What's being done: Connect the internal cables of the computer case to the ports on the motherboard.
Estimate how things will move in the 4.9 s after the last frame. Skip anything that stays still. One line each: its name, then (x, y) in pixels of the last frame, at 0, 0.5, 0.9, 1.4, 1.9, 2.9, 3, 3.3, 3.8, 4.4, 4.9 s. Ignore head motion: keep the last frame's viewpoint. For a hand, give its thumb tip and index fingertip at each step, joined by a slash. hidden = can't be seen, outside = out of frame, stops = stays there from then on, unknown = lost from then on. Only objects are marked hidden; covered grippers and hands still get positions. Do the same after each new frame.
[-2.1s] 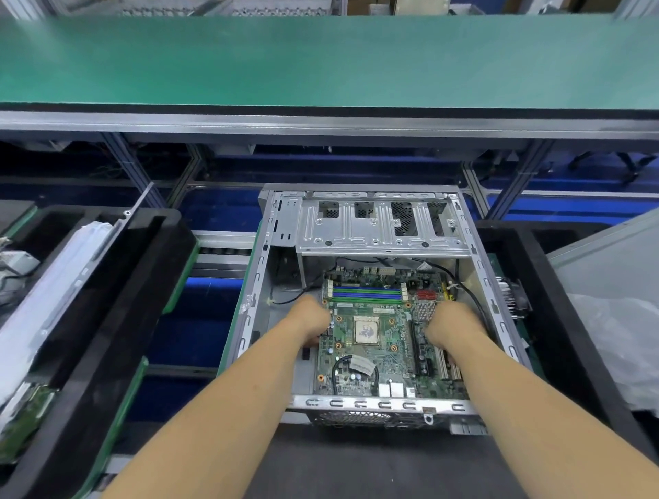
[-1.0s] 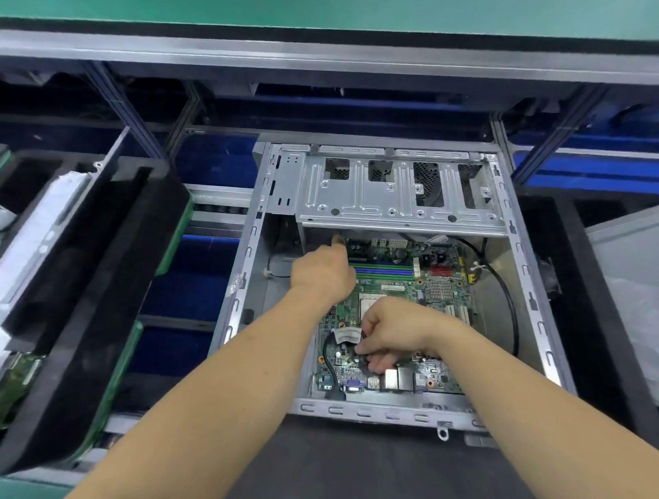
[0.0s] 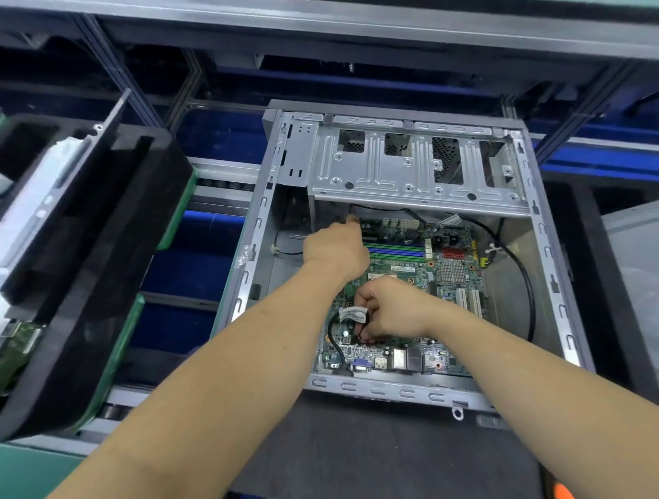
short black cable with white label: (343, 314) (340, 319) (340, 321) (340, 322) (342, 321) (341, 332) (341, 332) (344, 331) (344, 335) (348, 331) (343, 336)
right hand: (366, 337)/(363, 323) (361, 345)/(360, 328) (359, 346)/(360, 330) (348, 350)/(362, 329) (347, 348)/(367, 334) (354, 345)/(365, 337) (357, 342)/(364, 337) (354, 348)/(365, 337) (356, 347)/(364, 340) (355, 357)/(377, 341) (357, 346)/(364, 341)

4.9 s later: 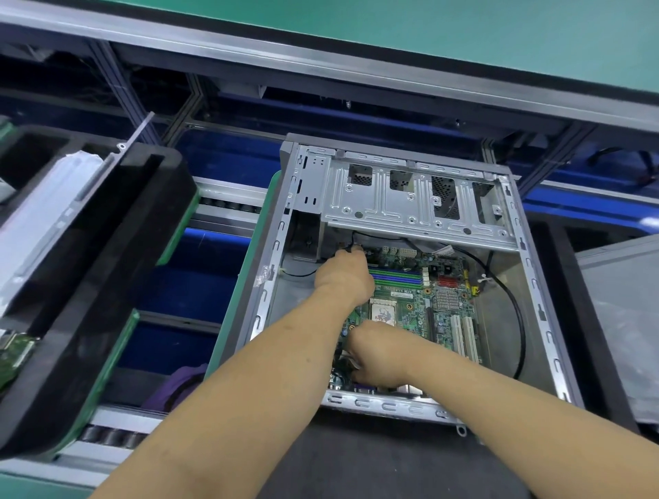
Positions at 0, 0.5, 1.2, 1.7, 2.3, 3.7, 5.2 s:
green motherboard: (403, 317) (403, 316) (400, 322) (399, 323) (401, 322) (401, 331) (402, 341)
short black cable with white label: (346, 357) (346, 355) (360, 345) stops
thick black cable with orange connector: (517, 311) (517, 311) (517, 311) (517, 311) (503, 289) (516, 308) (516, 308)
left hand: (358, 275)/(351, 254) (359, 276)/(352, 253) (348, 288)/(337, 275) (346, 285)/(343, 249) (349, 290)/(350, 254) (357, 294)/(358, 263) (350, 284)/(353, 278)
right hand: (359, 367)/(367, 363) (357, 373)/(370, 361) (464, 321)/(460, 322) (459, 314)/(459, 295) (483, 306)/(470, 304) (465, 336)/(461, 326) (435, 298)/(434, 294)

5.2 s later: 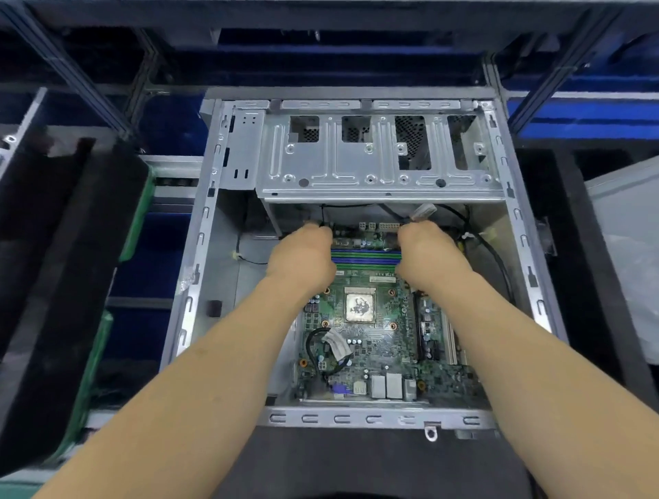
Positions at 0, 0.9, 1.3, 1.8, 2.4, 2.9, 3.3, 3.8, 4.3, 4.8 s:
left hand: (317, 258)/(322, 250) (310, 248)/(319, 246) (314, 247)/(320, 246) (320, 247)/(319, 245) (318, 250)/(323, 251) (328, 251)/(324, 252) (325, 250)/(327, 247) (320, 256)/(312, 253) (318, 249)/(303, 263) (320, 249)/(306, 264)
right hand: (416, 262)/(413, 259) (412, 255)/(404, 252) (410, 255)/(401, 243) (410, 257)/(402, 245) (415, 259)/(406, 252) (414, 257)/(400, 244) (411, 258)/(393, 244) (417, 261)/(418, 243) (413, 262)/(428, 268) (422, 248)/(431, 273)

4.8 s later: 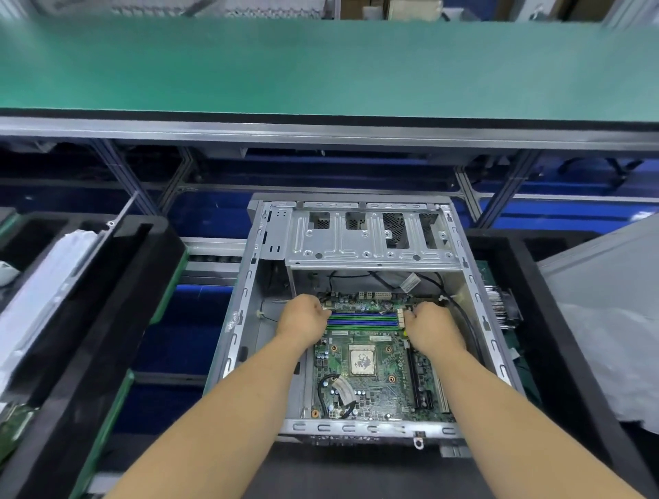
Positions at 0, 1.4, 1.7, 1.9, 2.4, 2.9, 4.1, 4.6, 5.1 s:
thin black cable with green connector: (349, 276) (349, 276) (349, 276) (349, 276) (349, 276) (346, 285) (353, 317) (360, 312) (350, 299)
left hand: (327, 311)/(316, 321) (323, 320)/(318, 327) (322, 321)/(326, 323) (314, 327)/(318, 331) (294, 316)/(298, 319) (308, 305)/(308, 318) (304, 290)/(296, 299) (353, 320)/(357, 320) (343, 301)/(339, 297)
right hand: (409, 310)/(417, 330) (412, 329)/(412, 330) (412, 327)/(413, 331) (412, 327)/(415, 333) (404, 320)/(413, 327) (348, 293)/(355, 302) (354, 309)/(357, 303) (362, 301)/(375, 299) (348, 309)/(345, 305)

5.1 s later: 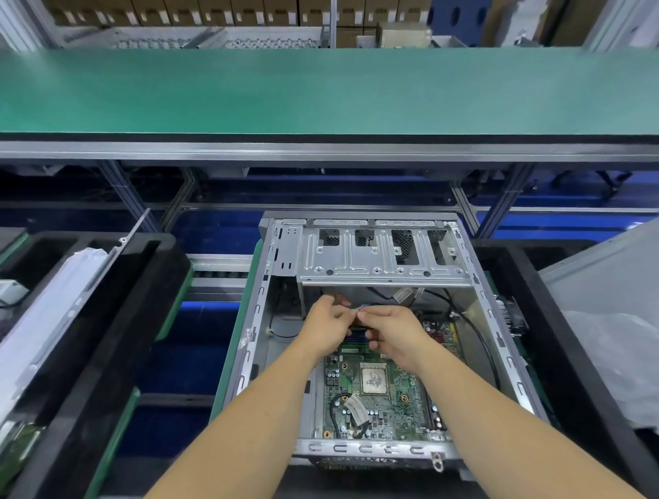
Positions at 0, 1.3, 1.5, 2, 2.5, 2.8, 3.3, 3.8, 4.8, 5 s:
thin black cable with green connector: (357, 310) (334, 312) stops
left hand: (351, 311)/(346, 307) (312, 334)/(309, 327) (315, 332)/(310, 329) stops
right hand: (356, 319)/(353, 315) (332, 314)/(335, 316) stops

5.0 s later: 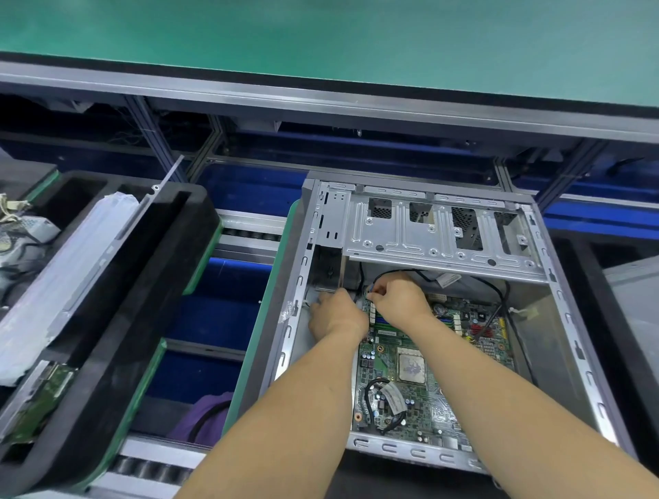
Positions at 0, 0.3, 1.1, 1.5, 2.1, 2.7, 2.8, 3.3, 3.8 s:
thin black cable with green connector: (369, 293) (369, 294) (395, 283) (395, 283) (395, 283) (395, 283) (395, 283) hidden hidden
thick black cable with orange connector: (519, 346) (519, 346) (519, 346) (519, 346) (534, 398) (479, 390) (479, 393) (470, 345) (445, 318)
left hand: (354, 308)/(343, 302) (355, 313)/(344, 302) (416, 323)/(407, 323) (470, 343)/(471, 348) (534, 420)/(529, 409) (492, 349)/(455, 353) (496, 357)/(456, 363) (434, 267)/(426, 303) (439, 268)/(432, 300)
right hand: (369, 293)/(372, 298) (368, 293)/(370, 298) (459, 298)/(471, 320) (508, 279)/(516, 302) (521, 268)/(511, 280) (527, 263)/(516, 280) (527, 264)/(516, 282) (454, 317)/(489, 340) (434, 327)/(474, 344)

